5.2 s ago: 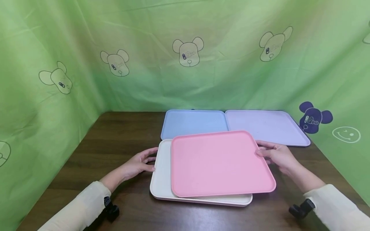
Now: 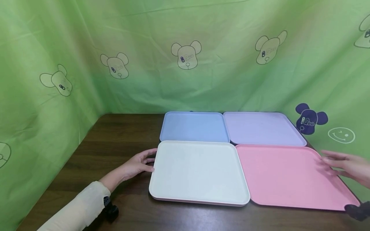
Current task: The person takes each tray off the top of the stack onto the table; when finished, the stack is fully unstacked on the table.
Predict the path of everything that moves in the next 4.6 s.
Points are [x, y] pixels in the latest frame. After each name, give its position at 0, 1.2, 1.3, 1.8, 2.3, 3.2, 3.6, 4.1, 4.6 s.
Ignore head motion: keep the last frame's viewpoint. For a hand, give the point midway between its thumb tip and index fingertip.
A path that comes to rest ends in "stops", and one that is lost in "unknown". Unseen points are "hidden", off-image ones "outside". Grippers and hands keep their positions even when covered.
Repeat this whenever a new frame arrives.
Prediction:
white tray: [198, 171] [198, 171] [198, 171] [198, 171] [198, 171] [198, 171] [198, 171] [191, 168] [184, 168]
left hand: [167, 159] [167, 158] [167, 158] [167, 159] [167, 159] [167, 160] [167, 159] [160, 155] [153, 155]
right hand: [332, 157] [260, 150] [257, 150] [249, 152] [247, 153] [247, 155] stops

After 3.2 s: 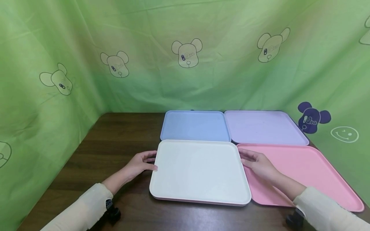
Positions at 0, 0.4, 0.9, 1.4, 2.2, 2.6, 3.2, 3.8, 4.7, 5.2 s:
white tray: [199, 171] [199, 170] [192, 167] [185, 168] [183, 166] [180, 165] [178, 164] [174, 163] [153, 141] [129, 134]
left hand: [168, 159] [168, 159] [161, 154] [154, 154] [152, 157] [150, 153] [147, 152] [144, 151] [123, 140] [102, 134]

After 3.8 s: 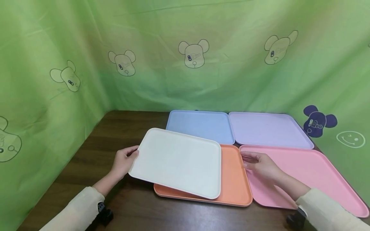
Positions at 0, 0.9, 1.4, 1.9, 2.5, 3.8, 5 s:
white tray: [178, 162] [158, 140] [134, 132] [121, 134] [122, 137] [129, 137] [131, 137]
left hand: [149, 149] [128, 137] [108, 131] [95, 134] [96, 136] [105, 141] [108, 148]

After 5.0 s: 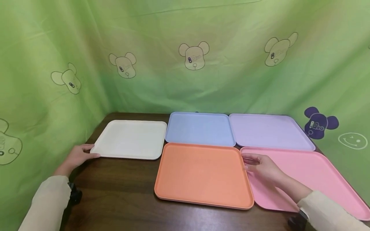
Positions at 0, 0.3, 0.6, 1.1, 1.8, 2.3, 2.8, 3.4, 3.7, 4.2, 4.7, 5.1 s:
white tray: [131, 139] [132, 137] [133, 134] [135, 131] [137, 128] stops
left hand: [108, 150] [109, 149] [110, 147] [112, 143] [114, 140] [116, 138] [115, 138] [137, 136] [154, 143] [169, 151] [174, 157] [173, 160]

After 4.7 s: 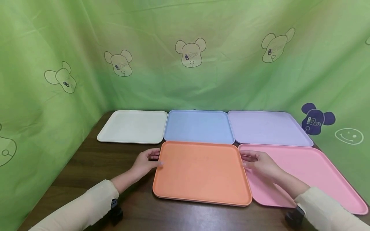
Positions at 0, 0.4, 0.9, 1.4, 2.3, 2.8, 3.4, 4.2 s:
orange tray: [202, 172] [202, 172] [202, 172] [202, 172] [198, 171] [187, 168] [178, 168] [161, 165]
left hand: [172, 156] [171, 158] [171, 158] [171, 158] [167, 155] [158, 152] [149, 153] [134, 149]

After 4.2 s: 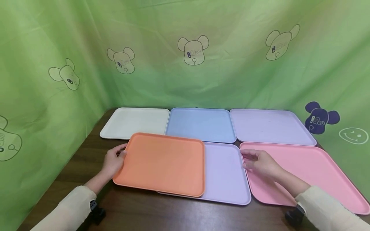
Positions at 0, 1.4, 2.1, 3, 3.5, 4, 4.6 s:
orange tray: [162, 163] [118, 159] [115, 165] [117, 165] stops
left hand: [136, 147] [93, 149] [92, 150] [96, 152] stops

